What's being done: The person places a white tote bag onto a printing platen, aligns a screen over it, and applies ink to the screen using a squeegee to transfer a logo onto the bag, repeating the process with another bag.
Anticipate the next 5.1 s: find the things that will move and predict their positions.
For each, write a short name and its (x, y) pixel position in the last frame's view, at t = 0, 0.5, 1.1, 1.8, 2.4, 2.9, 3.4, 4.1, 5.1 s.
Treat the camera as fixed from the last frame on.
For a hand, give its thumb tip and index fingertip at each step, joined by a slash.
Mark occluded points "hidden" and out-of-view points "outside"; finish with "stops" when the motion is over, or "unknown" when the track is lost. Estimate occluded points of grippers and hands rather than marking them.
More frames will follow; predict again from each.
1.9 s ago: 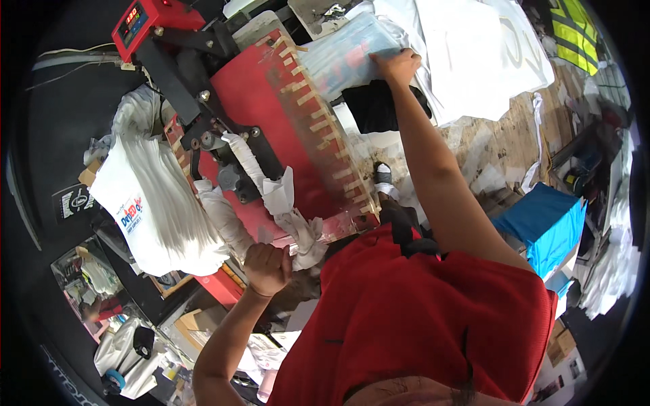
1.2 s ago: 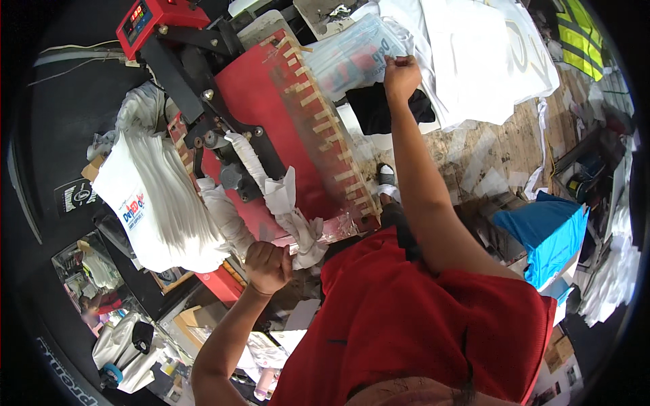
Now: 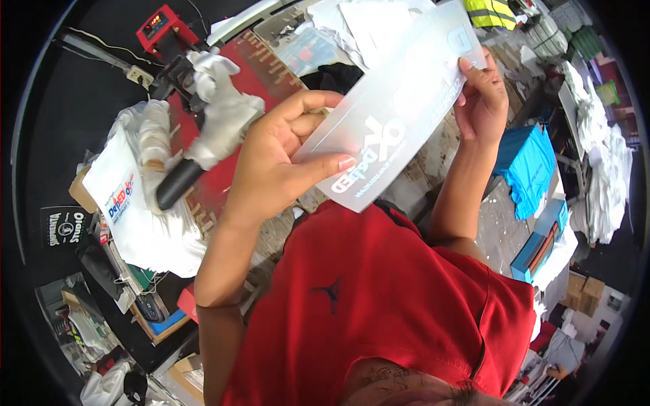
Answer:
translucent DepED logo transfer sheet: (391, 107) (415, 136) (310, 161) (273, 162) (252, 125) (253, 129) stops
left hand: (351, 158)/(344, 103) (360, 176)/(364, 167) (265, 200)/(272, 192) (251, 195)/(246, 193) (223, 149)/(224, 151) (227, 157)/(224, 161) stops
right hand: (468, 62)/(465, 49) (469, 99)/(463, 92) (353, 135)/(344, 133) (304, 141)/(300, 114) (285, 106)/(285, 103) stops

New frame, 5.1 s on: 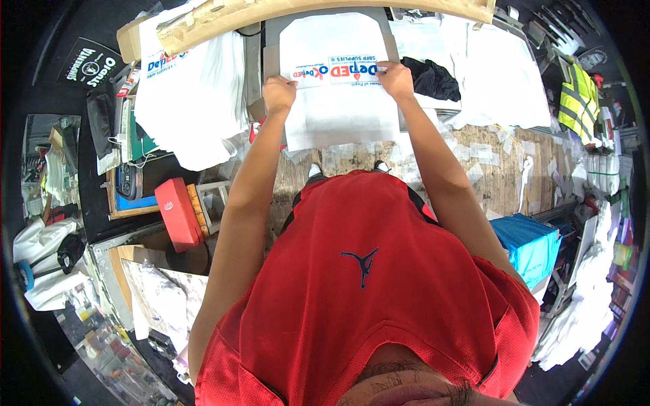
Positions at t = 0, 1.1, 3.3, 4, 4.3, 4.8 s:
red heat press upper platen with lever handle: (305, 6) (305, 6) hidden (330, 64) (337, 59) (337, 63)
left hand: (296, 83)/(288, 83) (338, 87)/(345, 71) (384, 155)/(384, 130) (368, 122)/(357, 79) (371, 123)/(364, 83) (370, 115)/(358, 81)
right hand: (378, 73)/(378, 65) (343, 85)/(353, 64) unknown

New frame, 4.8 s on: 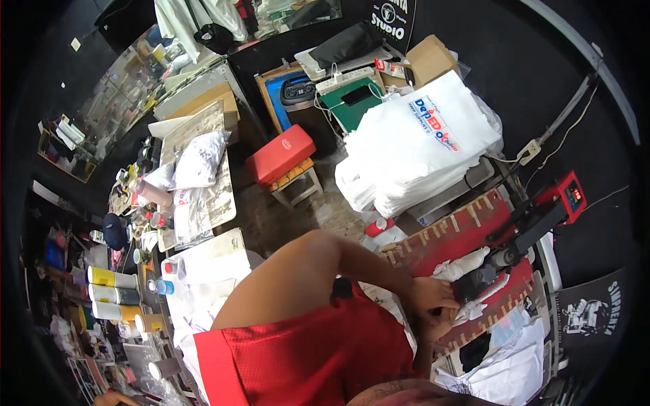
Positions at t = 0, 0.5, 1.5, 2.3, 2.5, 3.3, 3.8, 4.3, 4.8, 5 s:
red heat press upper platen with lever handle: (467, 272) (484, 287) (468, 278) (467, 279) (467, 279) (467, 274) (467, 277) (474, 281) (473, 282) (475, 287)
left hand: (434, 327)/(458, 306) (442, 304)/(454, 297) (493, 270)/(498, 257) (483, 270)/(499, 258) (483, 270)/(499, 258) (482, 269)/(499, 258) (473, 276)/(499, 262) (484, 284)/(498, 266) (488, 281)/(497, 265) (488, 276)/(495, 263)
right hand: (432, 304)/(444, 297) (415, 296)/(418, 296) (435, 308)/(438, 310) (435, 285)/(441, 287) (430, 283)/(437, 283) (428, 283)/(438, 280) (426, 284)/(429, 285) (427, 293)/(429, 293) (428, 292)/(429, 294) (420, 287)/(423, 289)

